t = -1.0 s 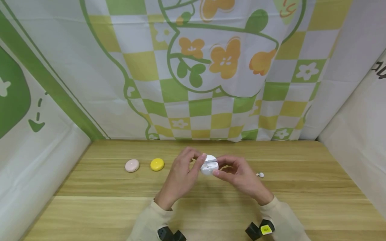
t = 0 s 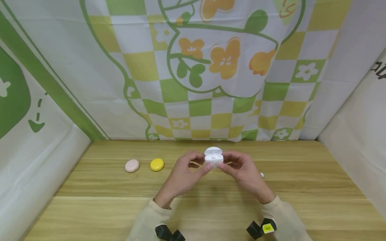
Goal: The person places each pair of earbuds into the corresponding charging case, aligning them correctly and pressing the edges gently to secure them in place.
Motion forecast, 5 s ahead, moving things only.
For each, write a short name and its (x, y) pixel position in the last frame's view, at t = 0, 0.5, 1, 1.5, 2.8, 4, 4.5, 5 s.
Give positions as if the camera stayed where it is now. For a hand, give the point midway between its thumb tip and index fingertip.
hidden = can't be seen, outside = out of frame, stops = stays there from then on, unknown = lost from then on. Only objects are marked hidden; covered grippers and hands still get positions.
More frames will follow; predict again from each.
white round charging case: (213, 157) (208, 153) (205, 150) (203, 148) (204, 150) stops
white earbud: hidden hidden (248, 176) (247, 171) (238, 162) (235, 158) (234, 161) (234, 161)
left hand: (205, 162) (201, 158) (197, 154) (195, 153) (197, 154) stops
right hand: (211, 160) (220, 157) (237, 166) (242, 174) (232, 163) (229, 159) stops

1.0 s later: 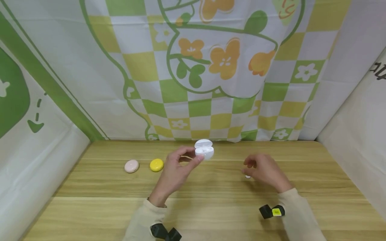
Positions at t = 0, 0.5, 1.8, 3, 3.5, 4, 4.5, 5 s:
white round charging case: (204, 151) (202, 149) (204, 150) (205, 151) (205, 151) (206, 152) (206, 153) (212, 160)
white earbud: (248, 176) (247, 171) (238, 162) (234, 158) (234, 161) (234, 161) (236, 158) (233, 155)
left hand: (197, 155) (195, 153) (196, 154) (197, 155) (197, 155) (198, 156) (198, 157) (203, 162)
right hand: (237, 167) (242, 175) (232, 163) (229, 159) (229, 158) (230, 158) (230, 156) (228, 154)

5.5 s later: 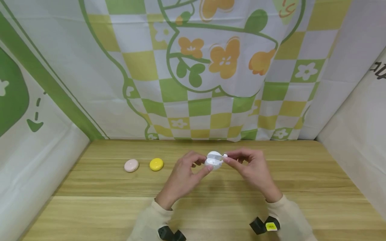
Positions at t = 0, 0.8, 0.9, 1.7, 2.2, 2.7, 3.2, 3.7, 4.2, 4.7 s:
white round charging case: (213, 161) (214, 164) (214, 164) (214, 165) (213, 160) (212, 157) (213, 158) (212, 158) (208, 155) (207, 152)
white earbud: (224, 157) (219, 160) (219, 160) (215, 162) (211, 157) (209, 154) (210, 155) (208, 155) (205, 152) (203, 150)
left hand: (205, 164) (208, 166) (208, 166) (209, 166) (205, 160) (204, 157) (204, 159) (204, 160) (201, 157) (199, 155)
right hand: (219, 157) (213, 160) (213, 161) (212, 162) (215, 160) (211, 162) (212, 162) (216, 161) (241, 160) (252, 173)

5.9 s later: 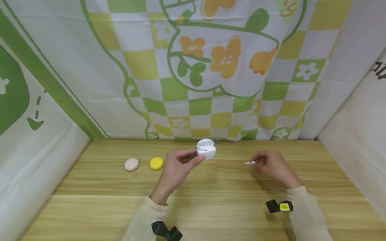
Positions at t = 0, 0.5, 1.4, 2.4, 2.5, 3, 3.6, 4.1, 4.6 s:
white round charging case: (206, 150) (208, 151) (213, 156) (216, 160) (216, 160) (217, 161) (219, 161) (221, 165) (218, 164)
white earbud: (203, 148) (205, 150) (210, 156) (214, 160) (214, 160) (214, 161) (215, 161) (217, 165) hidden
white earbud: (250, 163) (245, 157) (233, 155) (224, 160) (223, 160) (221, 162) (222, 162) (224, 166) hidden
left hand: (198, 153) (200, 155) (205, 159) (209, 163) (209, 163) (210, 163) (211, 164) (213, 166) (210, 164)
right hand: (245, 163) (240, 156) (230, 155) (219, 160) (219, 160) (218, 161) (221, 156) (219, 160) (215, 161)

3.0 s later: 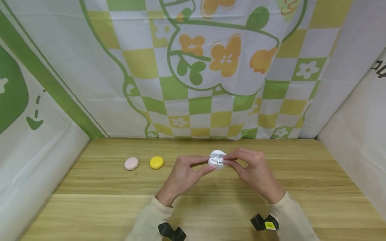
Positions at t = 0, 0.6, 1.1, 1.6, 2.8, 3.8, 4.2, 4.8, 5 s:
white round charging case: (217, 160) (219, 160) (221, 164) (218, 163) (187, 163) (182, 165) stops
left hand: (210, 162) (211, 163) (213, 165) (210, 163) (182, 162) (175, 167) (176, 165) (175, 162) (175, 161)

